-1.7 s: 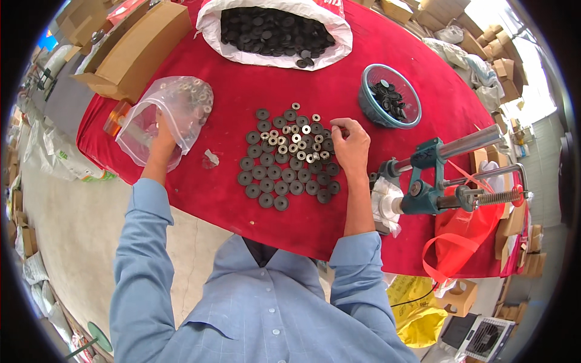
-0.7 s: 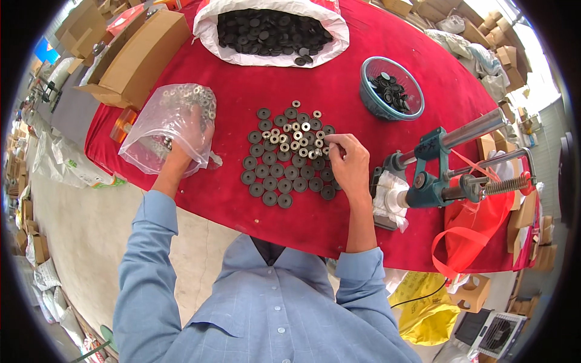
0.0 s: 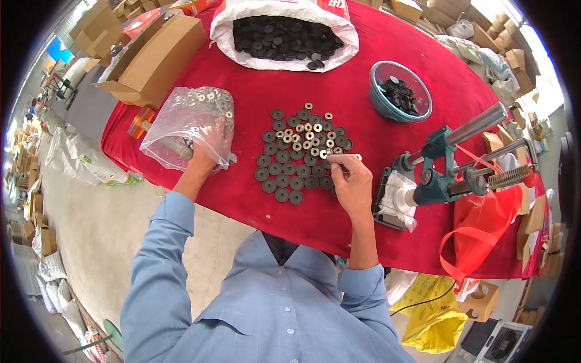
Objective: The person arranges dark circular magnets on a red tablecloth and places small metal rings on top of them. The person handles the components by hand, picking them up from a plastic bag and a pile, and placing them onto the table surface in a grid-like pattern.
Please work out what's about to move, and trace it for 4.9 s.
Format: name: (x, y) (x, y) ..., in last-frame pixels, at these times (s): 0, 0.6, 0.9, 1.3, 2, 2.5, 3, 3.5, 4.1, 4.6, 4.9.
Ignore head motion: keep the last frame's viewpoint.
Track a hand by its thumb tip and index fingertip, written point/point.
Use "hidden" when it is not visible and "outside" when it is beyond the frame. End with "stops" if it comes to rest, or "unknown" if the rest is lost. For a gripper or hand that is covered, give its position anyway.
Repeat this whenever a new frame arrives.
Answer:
clear plastic bag of metal rings: (191, 127) (189, 128) (189, 128) (189, 128) (189, 128) (189, 128) (178, 87) (185, 119) stops
handful of metal rings: hidden (209, 159) (272, 163) (281, 166) hidden hidden hidden hidden hidden hidden hidden
left hand: (226, 132)/(223, 121) (199, 136)/(206, 143) (261, 136)/(268, 138) (266, 138)/(274, 139) (286, 159)/(292, 151) (175, 177)/(177, 183) (152, 105)/(159, 116) (173, 156)/(179, 173) (264, 202)/(263, 199) (255, 201)/(256, 198) (263, 196)/(263, 189)
right hand: (335, 165)/(330, 157) (258, 199)/(253, 185) (269, 182)/(270, 167) (292, 170)/(292, 153) (355, 180)/(356, 166) (344, 210)/(348, 198) (347, 206)/(351, 194) (329, 187)/(334, 176) (343, 209)/(349, 200) (339, 210)/(339, 197) (339, 215)/(336, 200)

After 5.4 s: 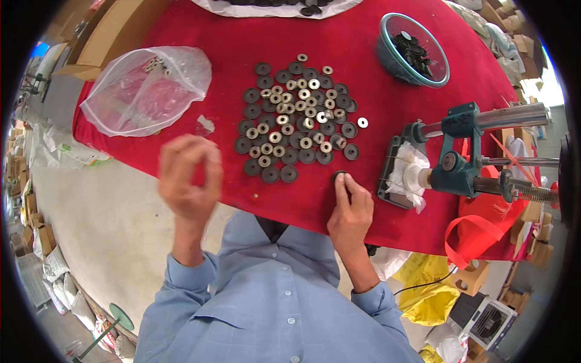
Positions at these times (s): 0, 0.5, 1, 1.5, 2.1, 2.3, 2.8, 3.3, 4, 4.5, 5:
clear plastic bag of metal rings: (147, 90) (151, 77) (161, 88) (159, 93) (157, 101) stops
handful of metal rings: hidden hidden hidden hidden (259, 167) (264, 171) (219, 180) (229, 184) hidden hidden hidden
small metal ring: hidden hidden hidden hidden hidden hidden (237, 166) (246, 167) (252, 166) stops
small metal ring: hidden hidden hidden hidden hidden hidden (308, 181) (299, 178) (287, 174) hidden hidden
left hand: (210, 148)/(208, 143) (171, 57)/(168, 55) (197, 63)/(193, 58) (183, 63)/(183, 55) (243, 150)/(252, 148) (262, 161)/(272, 157) (236, 170)/(235, 159) (245, 171)/(243, 162) (251, 172)/(251, 163) (255, 178)/(253, 167) (256, 177)/(256, 169)
right hand: (341, 199)/(341, 174) (346, 198)/(353, 173) (343, 199)/(351, 176) (338, 200)/(339, 175) (288, 194)/(294, 168) (287, 187)/(290, 166) (312, 188)/(310, 173) (292, 182)/(290, 168) (294, 195)/(289, 174) (264, 170)/(263, 155) (272, 175)/(270, 160)

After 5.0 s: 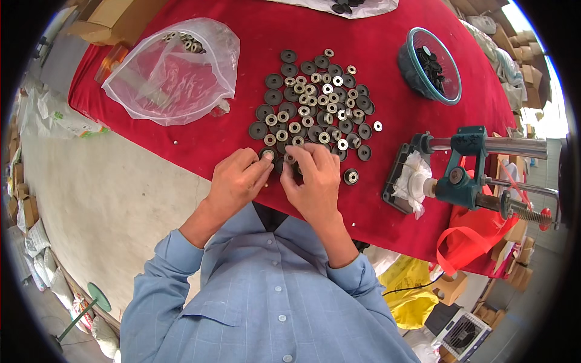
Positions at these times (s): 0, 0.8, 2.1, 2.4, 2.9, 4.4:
left hand: (267, 166)/(269, 158) (234, 128)/(233, 118) (252, 131)/(253, 123) (254, 137)/(256, 129) (253, 139)/(259, 129) (268, 148)/(272, 138)
right hand: (285, 166)/(286, 150) (293, 178)/(291, 154) (302, 171)/(305, 150) (297, 168)/(301, 157) (301, 174)/(303, 151) (314, 160)/(318, 149)

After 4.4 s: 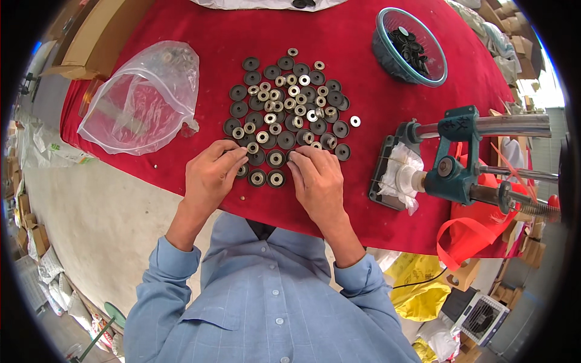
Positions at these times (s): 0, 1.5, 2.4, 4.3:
left hand: (243, 161)/(244, 150) (243, 162)/(241, 149) (256, 166)/(257, 157) (278, 192)/(289, 175)
right hand: (291, 166)/(293, 155) (313, 165)/(315, 151) (324, 151)/(328, 135) (303, 204)/(300, 185)

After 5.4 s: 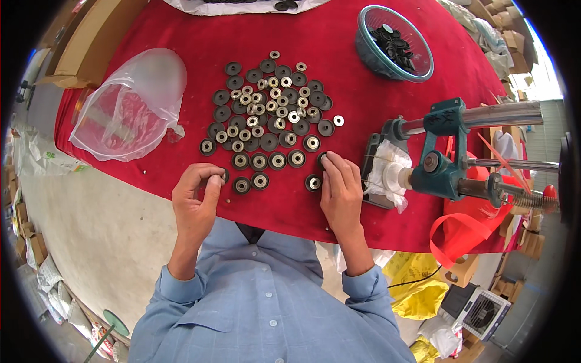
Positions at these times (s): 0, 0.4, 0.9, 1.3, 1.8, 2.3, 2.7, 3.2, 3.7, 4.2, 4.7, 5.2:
left hand: (216, 176)/(221, 173) (234, 160)/(235, 146) (238, 154)/(239, 143) (237, 151)/(238, 140) (238, 153)/(238, 140) (238, 152)/(236, 140) (261, 154)/(261, 141) (270, 161)/(272, 144) (261, 167)/(264, 144) (225, 144)/(221, 126) (233, 138)/(231, 124) (234, 150)/(234, 140)
right hand: (329, 173)/(325, 158) (329, 181)/(325, 158) (341, 128)/(341, 114) (325, 133)/(327, 125) (331, 149)/(327, 127) (289, 151)/(285, 136) (294, 167)/(290, 141) (298, 150)/(296, 128) (281, 137)/(278, 121) (285, 146)/(279, 126) (262, 141)/(260, 129) (261, 142)/(262, 128)

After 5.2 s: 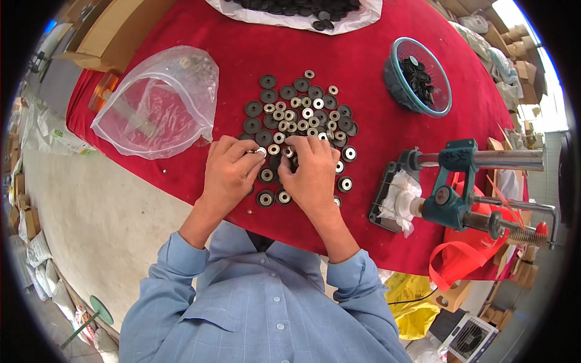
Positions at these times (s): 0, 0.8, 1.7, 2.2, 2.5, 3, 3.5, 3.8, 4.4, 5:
left hand: (259, 162)/(260, 153) (253, 170)/(262, 151) (251, 182)/(257, 156) (246, 176)/(249, 154) (242, 163)/(246, 149) (237, 143)/(235, 133) (244, 152)/(248, 140) (242, 157)/(247, 141) (237, 156)/(242, 143) (229, 159)/(242, 142)
right hand: (286, 158)/(289, 144) (281, 173)/(278, 160) (269, 155)/(273, 146) (262, 141)/(263, 131) (268, 150)/(260, 133) (268, 152)/(263, 131) (264, 163)/(263, 148) (257, 162)/(259, 150) (248, 173)/(247, 160) (257, 184)/(250, 158)

